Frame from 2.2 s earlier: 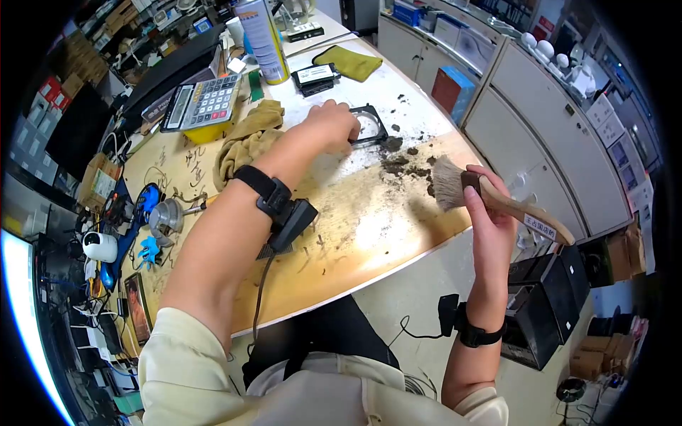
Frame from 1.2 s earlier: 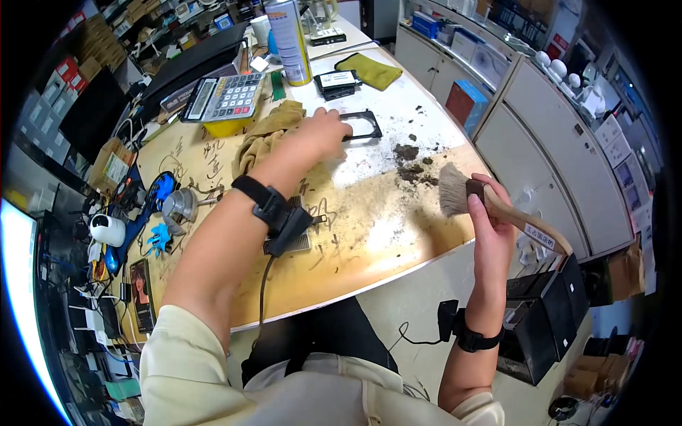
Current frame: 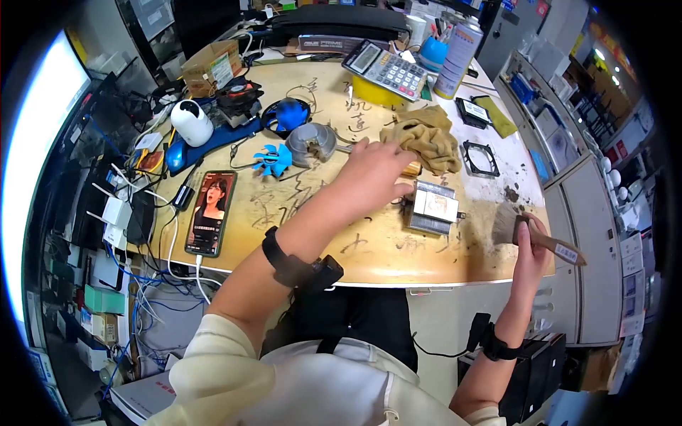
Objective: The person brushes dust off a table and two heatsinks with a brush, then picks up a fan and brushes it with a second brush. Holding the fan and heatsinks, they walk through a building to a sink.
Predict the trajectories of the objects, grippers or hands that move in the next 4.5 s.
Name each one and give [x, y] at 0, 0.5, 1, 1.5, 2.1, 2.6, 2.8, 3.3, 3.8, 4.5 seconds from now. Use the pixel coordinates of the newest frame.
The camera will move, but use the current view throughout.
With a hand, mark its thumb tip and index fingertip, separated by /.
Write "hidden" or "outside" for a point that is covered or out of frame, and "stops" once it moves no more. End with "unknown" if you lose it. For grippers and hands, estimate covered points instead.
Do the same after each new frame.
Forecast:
wooden-handled brush: [536, 236] [526, 221] [530, 224] [529, 231] [532, 244] [527, 241] [525, 239] [526, 238] [520, 234] [516, 237]
square heatsink with copper base: [434, 208] [434, 208] [434, 208] [434, 208] [446, 185] [436, 186] [434, 188] [445, 186] [426, 210] [422, 209]
left hand: [407, 188]/[412, 158] [348, 125]/[352, 90] [245, 99]/[237, 88] [411, 188]/[431, 140] [443, 160]/[458, 179] [418, 149]/[460, 181] [417, 153]/[453, 185] [452, 209]/[439, 161] [414, 203]/[412, 162] [333, 154]/[329, 115]
right hand: [524, 224]/[525, 213] [514, 206]/[513, 196] [516, 209]/[518, 199] [513, 216]/[513, 206] [519, 231]/[519, 223] [513, 228]/[514, 220] [511, 226]/[511, 219] [512, 225]/[512, 218] [507, 222]/[508, 213] [504, 223]/[505, 213]

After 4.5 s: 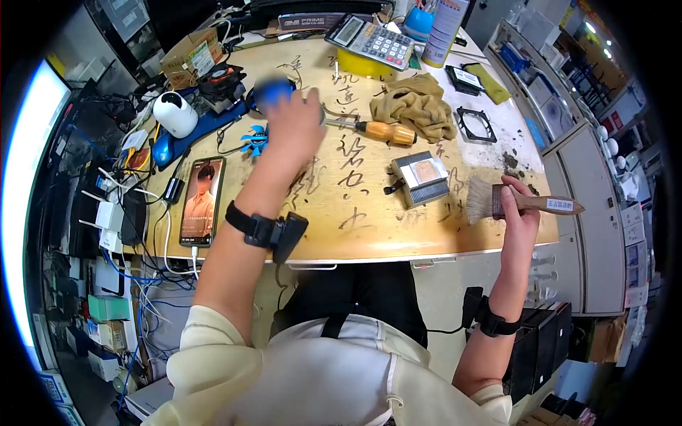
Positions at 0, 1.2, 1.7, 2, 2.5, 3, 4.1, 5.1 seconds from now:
wooden-handled brush: [520, 202] [539, 213] [544, 216] [547, 221] [536, 216] stops
square heatsink with copper base: [420, 178] [486, 135] [464, 155] [464, 158] [480, 144] [423, 202] [462, 154] [453, 186]
left hand: [322, 128]/[314, 89] [483, 162]/[473, 80] [470, 181]/[457, 115] [467, 181]/[464, 122] [475, 168]/[473, 89] [442, 206]/[441, 138] [448, 176]/[464, 117] [461, 189]/[474, 113]
right hand: [506, 187]/[506, 178] [528, 198]/[526, 191] [534, 200]/[531, 193] [537, 205]/[535, 197] [527, 200]/[523, 193] [528, 203]/[525, 196] [528, 199]/[526, 191] [528, 198]/[527, 190]

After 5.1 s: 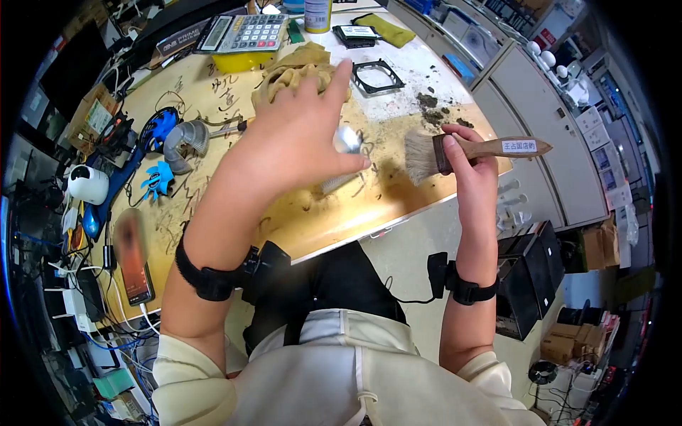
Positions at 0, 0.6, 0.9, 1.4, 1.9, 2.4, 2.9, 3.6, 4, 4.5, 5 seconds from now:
wooden-handled brush: [471, 150] [366, 146] [349, 135] [258, 149] [392, 92] [298, 101] [385, 85] [341, 124] [380, 154] [200, 207] [462, 119]
square heatsink with copper base: [339, 158] [294, 58] [242, 47] [249, 62] [293, 91] [262, 72] [256, 55] [195, 37] [158, 65] [120, 68] [220, 64]
crumpled tan cloth: [296, 72] [296, 72] [296, 72] [296, 72] [296, 72] [288, 59] [291, 62] stops
left hand: [351, 157]/[340, 65] [317, 92]/[254, 25] [265, 63]/[203, 12] [257, 81]/[218, 13] [296, 88]/[285, 75] [265, 63]/[264, 57] [255, 48]/[254, 46] [191, 28]/[205, 16] [147, 34]/[155, 17] [113, 73]/[125, 53] [234, 55]/[206, 42]
right hand: [448, 137]/[445, 128] [341, 149]/[342, 140] [330, 145]/[333, 141] [244, 161]/[251, 153] [376, 93]/[379, 96] [280, 111]/[288, 109] [363, 87]/[368, 88] [314, 131]/[322, 127] [362, 162]/[364, 158] [201, 217]/[211, 210] [447, 120]/[446, 113]

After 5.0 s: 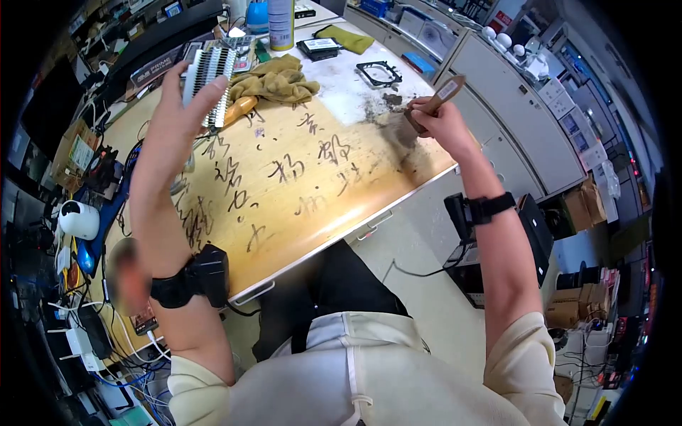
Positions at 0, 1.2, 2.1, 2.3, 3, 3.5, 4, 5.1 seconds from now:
wooden-handled brush: [426, 110] [364, 71] [341, 47] [310, 50] [437, 53] [423, 89] [410, 113] [402, 104]
square heatsink with copper base: [208, 85] [302, 64] [246, 35] [240, 33] [325, 85] [323, 165] [332, 142] [333, 138]
crumpled tan cloth: [273, 82] [273, 82] [267, 65] [266, 64] [260, 85] stops
left hand: [224, 75]/[190, 66] [302, 53]/[297, 64] [244, 27]/[240, 32] [237, 25]/[238, 30] [326, 110]/[303, 53] [325, 192]/[305, 120] [344, 165]/[310, 88] [341, 164]/[307, 106]
right hand: [413, 113]/[411, 107] [353, 82]/[355, 87] [330, 53]/[336, 55] [301, 56]/[307, 57] [425, 48]/[421, 46] [407, 87]/[404, 85] [400, 116]/[400, 111] [384, 107]/[383, 103]

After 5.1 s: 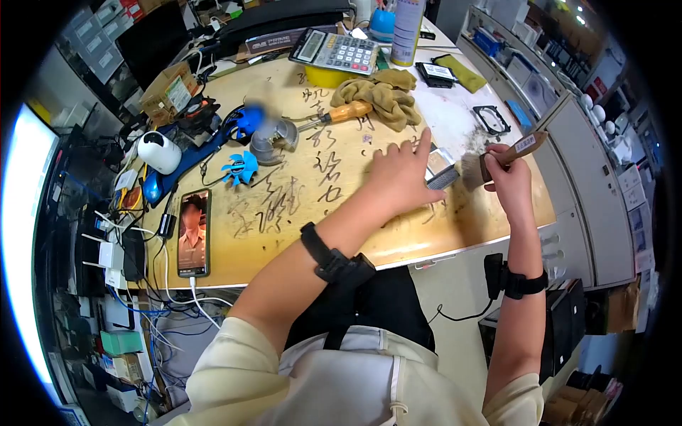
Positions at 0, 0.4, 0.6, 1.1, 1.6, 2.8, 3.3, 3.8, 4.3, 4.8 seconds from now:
wooden-handled brush: [503, 159] [493, 165] [494, 163] [491, 166] [492, 164] [405, 112] [420, 115] [434, 120] [489, 145] [420, 146]
square heatsink with copper base: [438, 170] [447, 136] [439, 141] [424, 170] [422, 169] [411, 170] [411, 170] [411, 170] [411, 170] [359, 154]
aluminum heatsink with black clip: hidden hidden hidden hidden hidden [176, 120] [176, 120] [176, 120] [209, 117] [226, 59]
black fan with red blades: [196, 115] [196, 115] [196, 115] [196, 115] hidden [194, 108] [225, 65] [309, 99] stops
left hand: [436, 196]/[421, 131] [448, 170]/[415, 100] [451, 173]/[414, 84] [432, 196]/[415, 133] [434, 181]/[415, 111] [195, 117]/[184, 108] [231, 83]/[227, 74] [282, 100]/[274, 68] [213, 137]/[191, 106] [222, 60]/[193, 29]
right hand: [488, 156]/[487, 152] [482, 162]/[482, 161] [481, 163]/[481, 160] [482, 165]/[481, 161] [481, 165]/[481, 162] [386, 117]/[387, 114] [398, 118]/[397, 114] [416, 120]/[415, 116] [473, 142]/[471, 138] [409, 150]/[412, 150]

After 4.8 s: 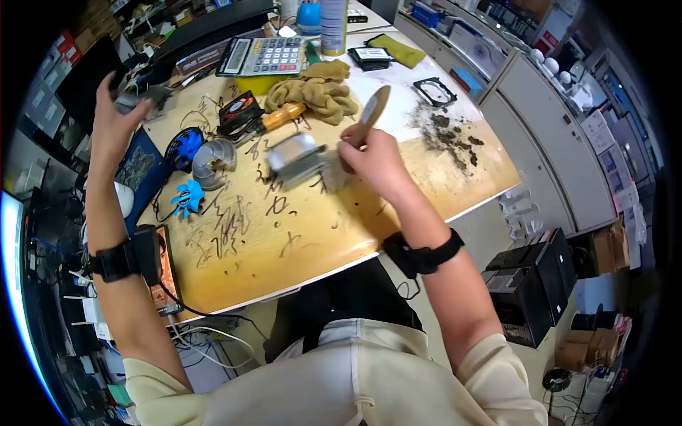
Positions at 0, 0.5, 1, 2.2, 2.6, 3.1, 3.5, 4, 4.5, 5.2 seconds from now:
wooden-handled brush: [357, 137] [485, 145] [471, 155] [487, 161] [488, 161] [488, 160] [407, 154] [419, 123] [457, 129] [485, 151]
square heatsink with copper base: [295, 160] [271, 157] stops
aluminum heatsink with black clip: [142, 101] [427, 167] [455, 177] [456, 168] [554, 181] [438, 166] [512, 139] [456, 117] [433, 148] [424, 185]
left hand: [144, 98]/[114, 73] [388, 167]/[420, 106] [403, 181]/[417, 111] [405, 178]/[392, 108] [415, 129]/[386, 55] [391, 181]/[375, 119] [395, 79]/[330, 43] [360, 75]/[302, 52] [375, 129]/[333, 89] [381, 173]/[349, 105]
right hand: [345, 145]/[349, 143] [466, 141]/[464, 136] [456, 153]/[454, 147] [473, 156]/[470, 151] [472, 155]/[469, 150] [472, 155]/[469, 150] [391, 161]/[389, 153] [402, 126]/[400, 123] [445, 129]/[446, 131] [470, 147]/[467, 142]

